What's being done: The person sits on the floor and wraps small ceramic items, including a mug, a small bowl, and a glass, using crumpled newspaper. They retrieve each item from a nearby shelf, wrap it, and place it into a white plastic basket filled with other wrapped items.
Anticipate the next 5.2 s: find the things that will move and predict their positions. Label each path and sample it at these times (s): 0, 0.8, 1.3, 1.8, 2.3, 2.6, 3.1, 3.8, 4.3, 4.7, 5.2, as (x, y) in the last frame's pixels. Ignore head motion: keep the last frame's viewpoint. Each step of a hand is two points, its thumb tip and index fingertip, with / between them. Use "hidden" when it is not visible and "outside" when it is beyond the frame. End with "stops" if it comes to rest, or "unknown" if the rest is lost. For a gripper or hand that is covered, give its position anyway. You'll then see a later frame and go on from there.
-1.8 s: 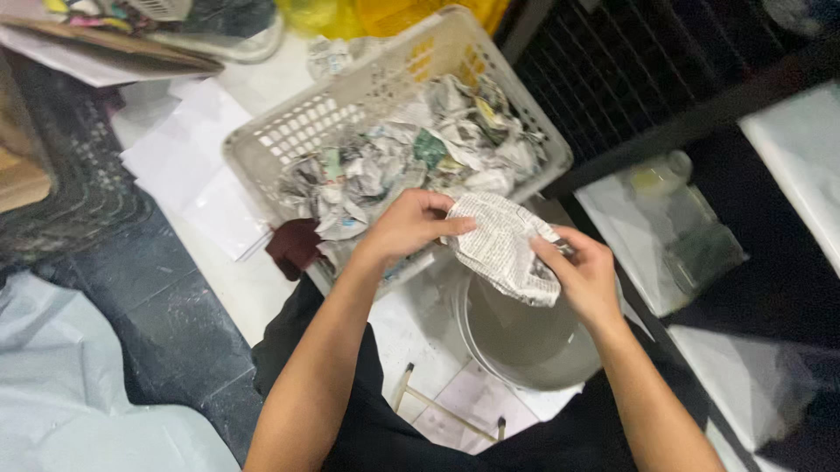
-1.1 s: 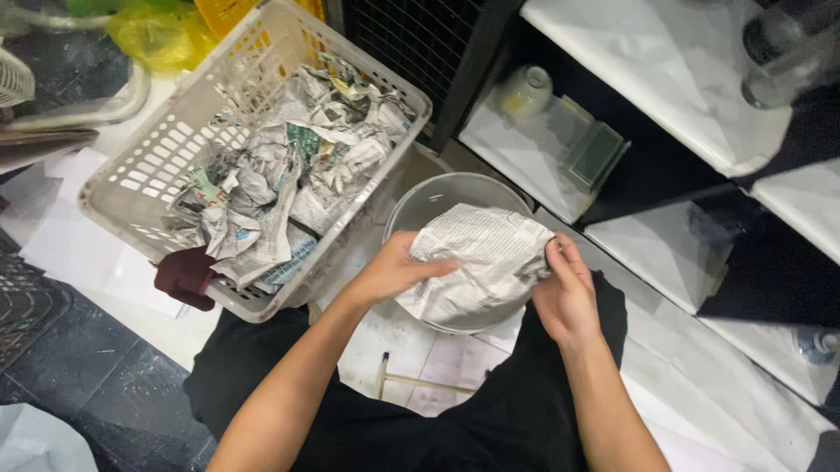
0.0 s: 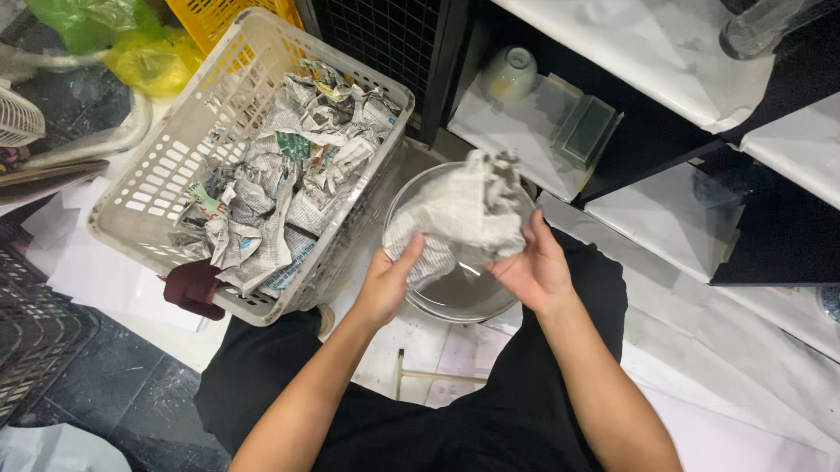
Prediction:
newspaper sheet with blue headline and photo: (459, 216) (469, 234) (450, 244) (470, 248) (598, 251) (582, 257) (577, 248) (528, 243) (429, 219) (386, 210) (392, 226)
white mug with yellow cartoon: hidden hidden hidden hidden (839, 63) (839, 63) (826, 50) (696, 258) (452, 293) (402, 264) (398, 270)
left hand: (418, 238)/(434, 231) (419, 271)/(439, 257) (437, 270)/(447, 248) (448, 269)/(444, 242) (589, 284)/(594, 253) (575, 285)/(581, 252) (573, 277)/(576, 240) (521, 257)/(535, 246) (423, 284)/(429, 252) (385, 270)/(387, 241) (383, 277)/(387, 250)
right hand: (537, 217)/(498, 208) (524, 216)/(532, 205) (505, 228)/(528, 187) (534, 220)/(572, 185) (708, 286)/(740, 267) (727, 274)/(736, 262) (792, 55)/outside (635, 281)/(761, 269) (442, 346)/(444, 275) (442, 273)/(435, 248) (448, 314)/(431, 253)

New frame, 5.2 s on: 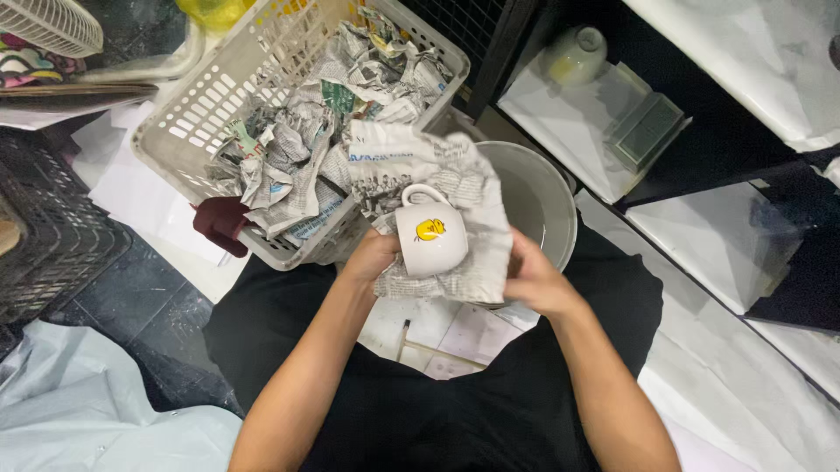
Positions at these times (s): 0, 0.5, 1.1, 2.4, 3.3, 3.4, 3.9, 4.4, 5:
newspaper sheet with blue headline and photo: (433, 190) (453, 208) (446, 217) (463, 242) (452, 259) (450, 265) (460, 262) (447, 237) (456, 247)
white mug with yellow cartoon: (432, 237) (459, 261) (467, 260) (462, 263) (451, 257) hidden hidden hidden hidden
left hand: (414, 242)/(422, 216) (440, 265)/(453, 241) (436, 247)/(451, 250) (446, 254)/(446, 223) (450, 246)/(449, 226) (447, 230)/(445, 231) (470, 295)/(475, 227) (431, 218)/(443, 192) (448, 244)/(447, 189)
right hand: (480, 288)/(471, 224) (461, 305)/(490, 218) (448, 307)/(483, 220) (452, 304)/(472, 222) (471, 237)/(442, 252) (467, 232)/(438, 252) (479, 237)/(444, 253) (449, 252)/(481, 192) (491, 218)/(473, 200)

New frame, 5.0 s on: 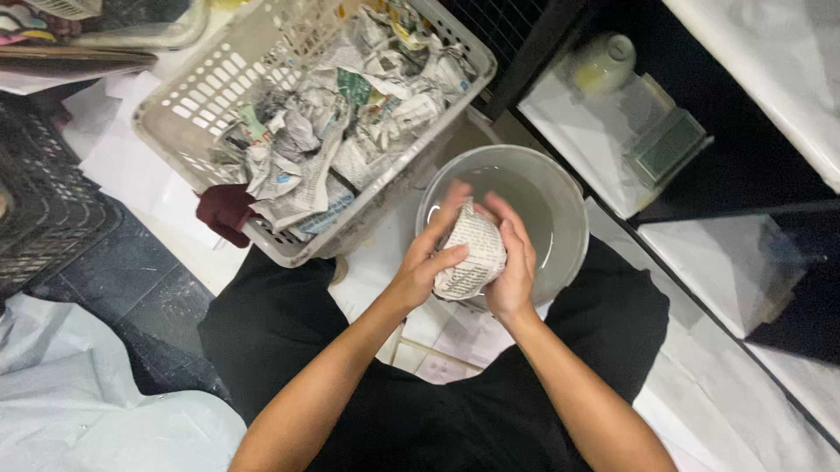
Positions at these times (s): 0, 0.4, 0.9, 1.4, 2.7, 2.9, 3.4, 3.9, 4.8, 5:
newspaper sheet with blue headline and photo: (470, 253) (401, 177) outside outside outside outside outside outside outside outside
left hand: (464, 251)/(466, 192) (390, 170)/(384, 126) outside outside/(354, 1) (364, 85)/(365, 62) (363, 86)/(367, 66) (363, 84)/(360, 63) (366, 87)/(347, 67) (363, 77)/(358, 64) (347, 72)/(352, 59)
right hand: (509, 225)/(491, 204) (426, 154)/(425, 119) (331, 60)/outside (363, 19)/outside (392, 4)/outside (391, 15)/outside (390, 14)/outside (389, 17)/outside (395, 16)/outside (405, 17)/outside

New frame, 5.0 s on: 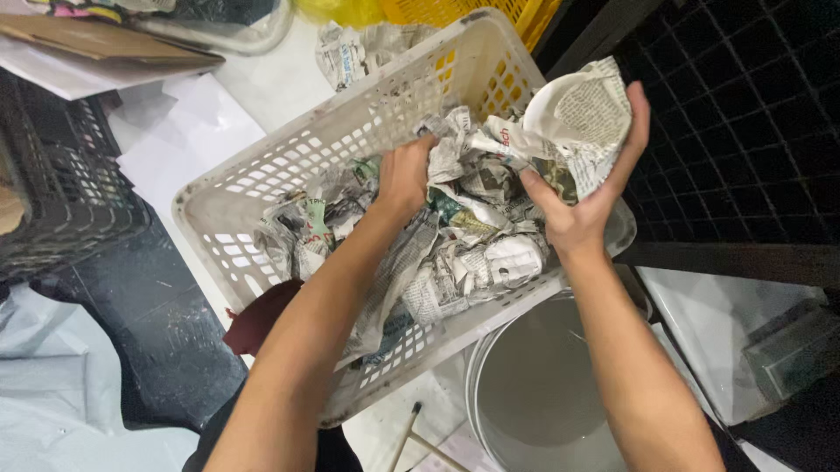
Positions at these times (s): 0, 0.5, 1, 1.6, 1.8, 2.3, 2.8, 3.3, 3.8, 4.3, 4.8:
newspaper sheet with blue headline and photo: (567, 134) (552, 126) (517, 128) (420, 108) (456, 92) (467, 79) (460, 84) (444, 103) (432, 132) (442, 147) (442, 147)
white mug with yellow cartoon: (567, 118) (548, 112) (512, 127) hidden hidden hidden hidden hidden hidden hidden hidden
crumpled newspaper wad: (448, 142) (438, 139) (358, 132) (314, 198) (345, 202) hidden hidden hidden hidden hidden hidden
newspaper sheet with small blue label: hidden hidden hidden hidden hidden hidden hidden hidden (374, 179) (421, 283) (528, 425)
left hand: (424, 155)/(433, 139) (429, 169)/(426, 130) (368, 149)/(347, 121) (295, 249)/(258, 183) (340, 267)/(307, 169) (433, 146)/(426, 106) (472, 146)/(465, 131) (421, 171)/(420, 155) (371, 179)/(336, 113) (405, 275)/(392, 254) (475, 402)/(472, 353)
right hand: (529, 174)/(634, 98) (509, 173)/(608, 96) (490, 175)/(556, 84) (418, 137)/(443, 70) (453, 117)/(483, 64) (461, 116)/(511, 34) (454, 113)/(505, 37) (442, 126)/(482, 52) (439, 161)/(457, 99) (474, 285)/(469, 231) (570, 471)/(573, 424)

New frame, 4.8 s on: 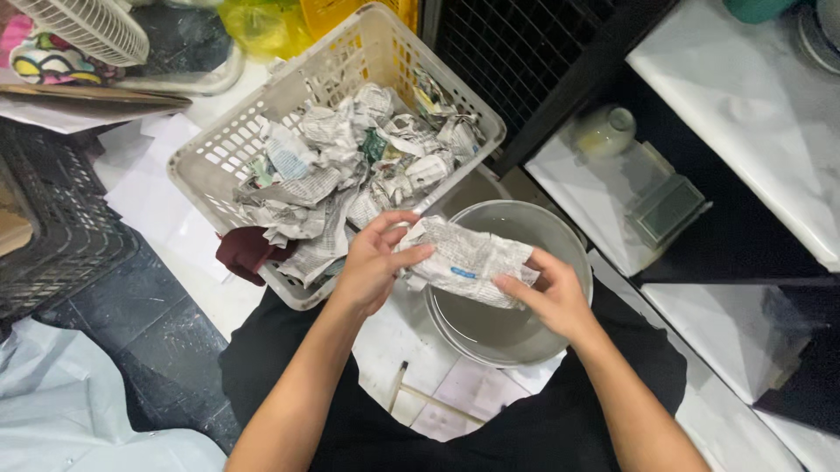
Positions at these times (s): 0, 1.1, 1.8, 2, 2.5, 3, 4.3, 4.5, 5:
newspaper sheet with small blue label: (466, 261) (489, 238) (509, 213) (504, 236) (505, 236) (497, 243) (484, 231) (495, 245) (516, 242)
left hand: (425, 252)/(417, 222) (447, 258)/(447, 247) (428, 260)/(425, 233) (431, 249)/(455, 257) (452, 258)/(453, 255) (457, 297)/(460, 255) (469, 297)/(476, 248) (479, 301)/(489, 258) (505, 305)/(522, 240)
right hand: (501, 283)/(498, 256) (547, 222)/(537, 210) (553, 234)/(583, 199) (549, 234)/(575, 203) (527, 245)/(538, 217) (544, 235)/(561, 202) (516, 289)/(538, 226) (518, 293)/(539, 245) (576, 281)/(601, 253)

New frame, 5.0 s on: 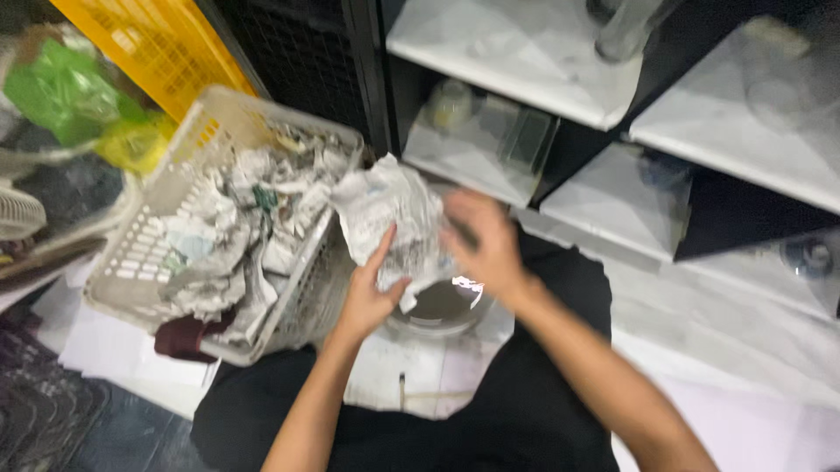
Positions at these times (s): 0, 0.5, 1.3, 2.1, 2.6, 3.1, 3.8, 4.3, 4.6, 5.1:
newspaper sheet with small blue label: (391, 226) (429, 244) (417, 229) (386, 219) (377, 221) (373, 225) (363, 252) (361, 251) (373, 252) (384, 242)
small white ceramic dish: hidden outside (468, 105) (408, 236) (399, 217) (398, 235) (380, 258) (374, 254) (390, 253) (397, 249)
left hand: (409, 282)/(394, 222) (434, 302)/(425, 242) (423, 283)/(402, 222) (387, 276)/(366, 220) (332, 250)/(348, 223) (366, 261)/(365, 245) (373, 265)/(373, 253) (370, 263)/(379, 256) (390, 272)/(402, 267) (400, 286)/(405, 266)
right hand: (441, 234)/(445, 203) outside/(500, 16) (476, 142)/(462, 168) (425, 252)/(428, 263) (413, 239)/(412, 245) (411, 245)/(406, 251) (405, 277)/(396, 263) (406, 276)/(406, 268) (395, 268)/(407, 231) (408, 258)/(407, 244)

